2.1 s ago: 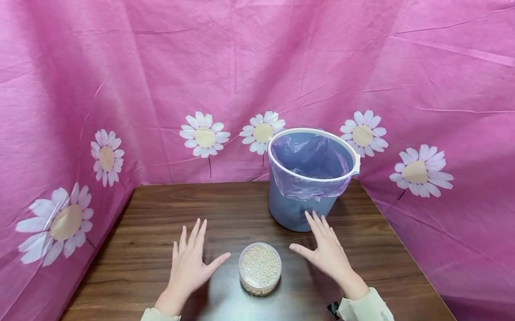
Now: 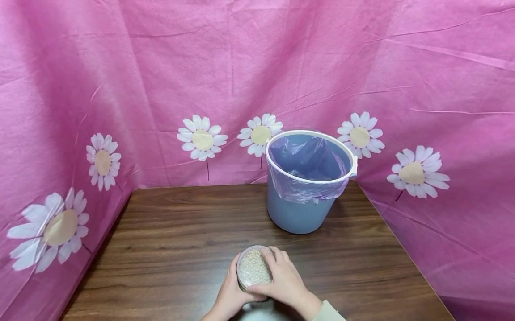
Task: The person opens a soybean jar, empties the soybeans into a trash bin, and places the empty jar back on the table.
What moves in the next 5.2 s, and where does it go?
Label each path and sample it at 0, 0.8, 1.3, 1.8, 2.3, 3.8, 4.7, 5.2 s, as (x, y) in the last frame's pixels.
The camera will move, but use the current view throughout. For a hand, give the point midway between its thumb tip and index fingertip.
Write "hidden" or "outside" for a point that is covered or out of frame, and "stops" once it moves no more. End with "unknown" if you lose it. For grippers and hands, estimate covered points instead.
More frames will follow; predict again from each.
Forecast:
right hand: (258, 271) (253, 271) (251, 272) (251, 272) (253, 275) (255, 282) (252, 287) (255, 290)

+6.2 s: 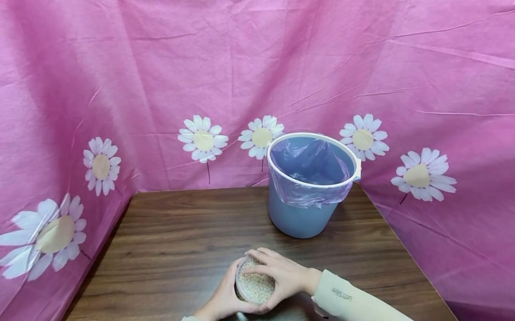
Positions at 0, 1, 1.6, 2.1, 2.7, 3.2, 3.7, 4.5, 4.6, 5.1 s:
clear plastic jar: (255, 283) (255, 264) (256, 268) (256, 268) (248, 254) (246, 232) (245, 206) (249, 193) (249, 192) (251, 185)
round clear plastic lid: (257, 280) (259, 255) (259, 257) (263, 250) (288, 235) (298, 244) (288, 267) (284, 284) stops
yellow soybeans: (256, 284) (256, 262) (257, 266) (256, 268) (248, 251) (246, 230) (245, 204) (249, 191) (249, 190) (251, 184)
left hand: (260, 284) (256, 263) (257, 262) (253, 260) (245, 250) (242, 227) (241, 200) (246, 187) (247, 185) (249, 178)
right hand: (256, 295) (256, 263) (260, 265) (266, 256) (292, 240) (301, 249) (291, 274) (284, 291) (284, 291) (284, 275)

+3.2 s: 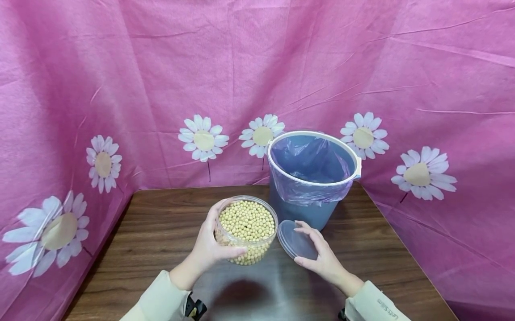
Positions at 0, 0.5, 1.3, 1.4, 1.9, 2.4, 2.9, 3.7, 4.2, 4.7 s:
clear plastic jar: (246, 230) (245, 204) (249, 192) (249, 190) (251, 184) (252, 179) (254, 177) (258, 166) (263, 159) (266, 152)
round clear plastic lid: (298, 242) (289, 265) (284, 281) stops
yellow soybeans: (246, 228) (245, 203) (249, 190) (249, 188) (251, 183) (251, 179) (252, 177) (257, 167) (261, 160) (265, 154)
left hand: (243, 225) (242, 198) (247, 185) (247, 184) (249, 177) (251, 172) (255, 168) (260, 156) (265, 148) (271, 143)
right hand: (301, 247) (291, 271) (285, 289) (284, 289) (284, 272) (298, 234) (327, 192) (362, 153) (366, 155) (363, 160)

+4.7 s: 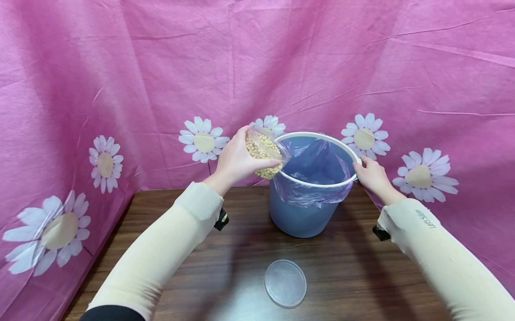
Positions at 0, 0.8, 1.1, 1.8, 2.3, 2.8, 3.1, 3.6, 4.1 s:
clear plastic jar: (265, 153) (270, 145) stops
yellow soybeans: (264, 155) (278, 148) (278, 147) (279, 150) (278, 151) (279, 153) stops
left hand: (269, 144) (284, 137) (285, 137) (283, 138) (282, 138) (283, 139) stops

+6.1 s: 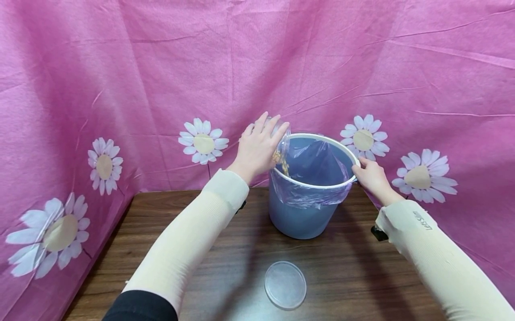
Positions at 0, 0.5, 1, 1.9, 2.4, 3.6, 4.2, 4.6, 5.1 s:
clear plastic jar: (271, 144) (273, 145) (275, 143) (285, 143) (288, 145) (280, 144) (284, 147) (285, 151) (280, 163)
left hand: (287, 142) (288, 143) (285, 140) (297, 142) (299, 141) (287, 145) (285, 147) (283, 150) (278, 164)

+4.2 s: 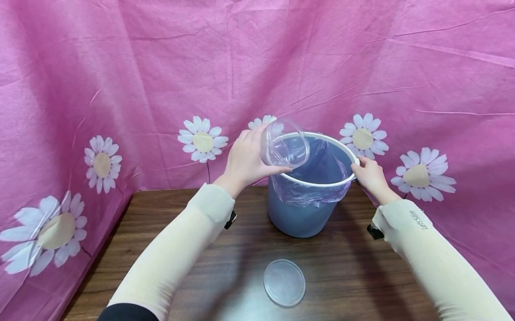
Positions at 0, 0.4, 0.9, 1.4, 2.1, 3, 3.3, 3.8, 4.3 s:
clear plastic jar: (284, 145) (285, 149) (280, 162) (277, 177) (268, 197) (255, 225) (252, 233) (246, 249) (240, 259)
left hand: (285, 146) (283, 149) (278, 162) (271, 174) (260, 194) (249, 228) (247, 237) (242, 255) (237, 266)

